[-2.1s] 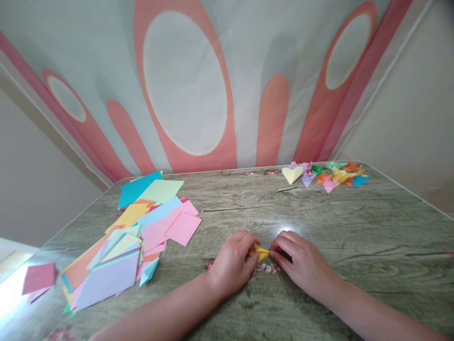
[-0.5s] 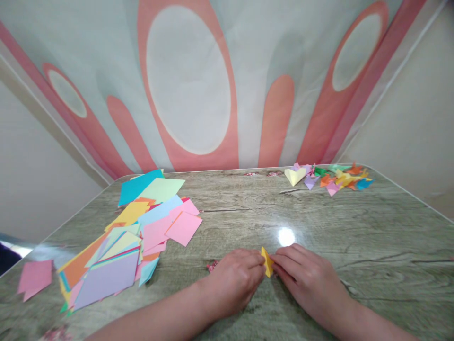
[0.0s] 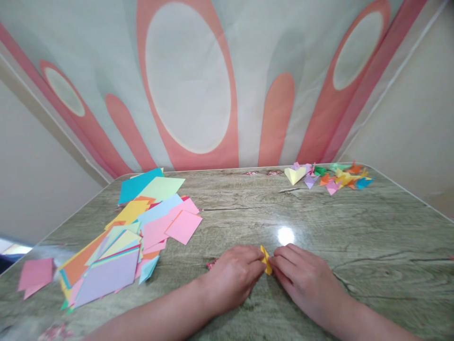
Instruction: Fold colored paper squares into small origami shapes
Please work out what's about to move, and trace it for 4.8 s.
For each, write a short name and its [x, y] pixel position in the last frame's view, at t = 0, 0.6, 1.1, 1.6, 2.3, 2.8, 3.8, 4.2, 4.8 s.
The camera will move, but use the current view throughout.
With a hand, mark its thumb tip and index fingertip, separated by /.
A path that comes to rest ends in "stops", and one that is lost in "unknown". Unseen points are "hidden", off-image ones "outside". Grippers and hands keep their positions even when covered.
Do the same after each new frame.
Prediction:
left hand: [263, 273]/[269, 275] [262, 274]/[266, 275] [262, 271]/[269, 269] [258, 271]/[269, 260] [257, 274]/[265, 263] [258, 278]/[268, 262] [252, 284]/[269, 269] stops
right hand: [277, 265]/[273, 271] [274, 261]/[268, 260] [275, 261]/[272, 265] [276, 264]/[270, 265] [280, 271]/[269, 266] [278, 270]/[265, 270] [279, 269]/[262, 261] [280, 269]/[262, 262] [281, 264]/[264, 258]

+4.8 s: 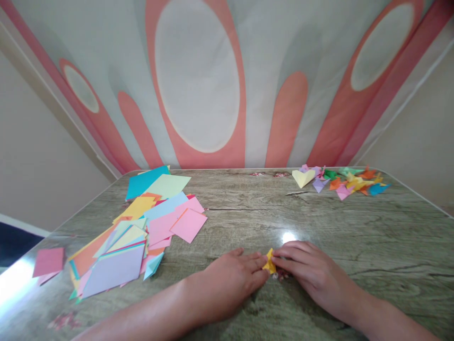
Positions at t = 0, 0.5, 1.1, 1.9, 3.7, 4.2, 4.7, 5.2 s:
right hand: [288, 269]/[270, 262] [281, 268]/[280, 271] [275, 265]/[281, 271] [276, 265]/[279, 272] [284, 261]/[284, 264] [287, 259]/[285, 262] [282, 259]/[285, 263] [283, 260]/[285, 263]

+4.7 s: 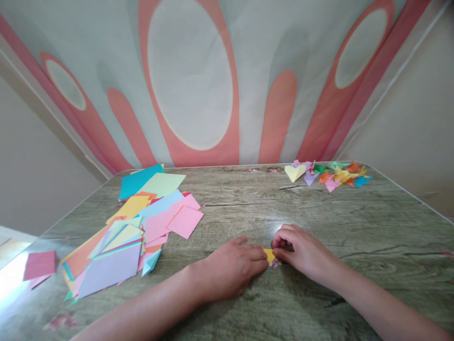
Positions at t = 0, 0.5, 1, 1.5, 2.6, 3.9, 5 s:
small yellow folded paper: [269, 255] [271, 254] [269, 255] [269, 254] [264, 239] [265, 227] [267, 231]
right hand: [276, 249]/[279, 252] [277, 250]/[279, 252] [276, 251]/[277, 251] [282, 251]/[279, 250] [285, 243]/[276, 245] [275, 232]/[270, 223] [278, 232]/[276, 234]

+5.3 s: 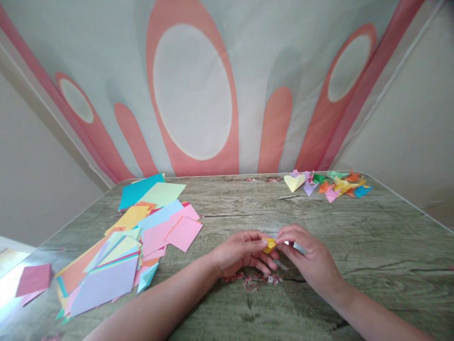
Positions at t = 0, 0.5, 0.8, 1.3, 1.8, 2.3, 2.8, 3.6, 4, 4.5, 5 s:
left hand: [269, 242]/[276, 247] [277, 259]/[278, 258] [279, 258]/[280, 255] [273, 247]/[273, 238] [270, 248]/[265, 239] [259, 245]/[270, 235] [272, 245]/[274, 236] [271, 240]/[268, 246] [270, 244]/[265, 246] [267, 248]/[262, 240] [259, 243]/[262, 247]
right hand: [281, 244]/[278, 247] [279, 245]/[273, 243] [280, 246]/[273, 246] [282, 246]/[274, 249] [280, 246]/[273, 248] [273, 248]/[270, 242] [279, 247]/[275, 248] [275, 248]/[277, 251] [274, 247]/[274, 243] [273, 249]/[270, 245] [276, 249]/[274, 242]

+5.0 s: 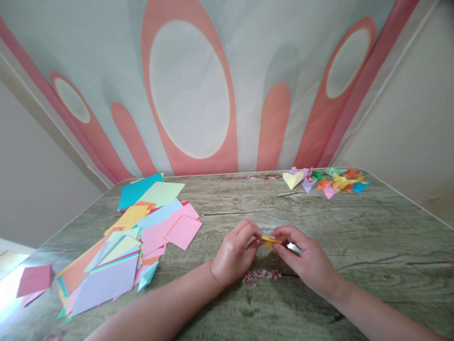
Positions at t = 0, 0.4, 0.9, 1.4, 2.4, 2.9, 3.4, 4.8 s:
left hand: [258, 240]/[261, 243] [257, 242]/[263, 249] [258, 245]/[268, 249] [263, 254]/[268, 255] [272, 241]/[267, 241] [269, 236]/[263, 243] [268, 245]/[269, 238] [276, 245]/[276, 253]
right hand: [275, 246]/[272, 239] [278, 247]/[278, 252] [278, 248]/[274, 249] [274, 253]/[270, 243] [272, 242]/[272, 245] [274, 239]/[277, 245] [273, 243]/[271, 244] [273, 243]/[272, 236]

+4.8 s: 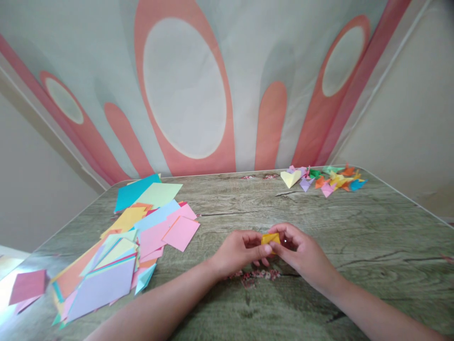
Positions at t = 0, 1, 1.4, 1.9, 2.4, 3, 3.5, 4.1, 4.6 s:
left hand: [274, 246]/[274, 253] [269, 243]/[265, 246] [266, 238]/[265, 245] [266, 235]/[268, 249] [269, 239]/[270, 252] [271, 245]/[266, 256] [269, 241]/[268, 250] [270, 239]/[268, 247] [269, 241]/[267, 243]
right hand: [271, 243]/[270, 236] [278, 247]/[271, 247] [276, 246]/[268, 246] [275, 246]/[270, 245] [274, 241]/[274, 244] [272, 242]/[275, 246] [272, 237]/[269, 239] [272, 240]/[270, 230] [273, 240]/[270, 239]

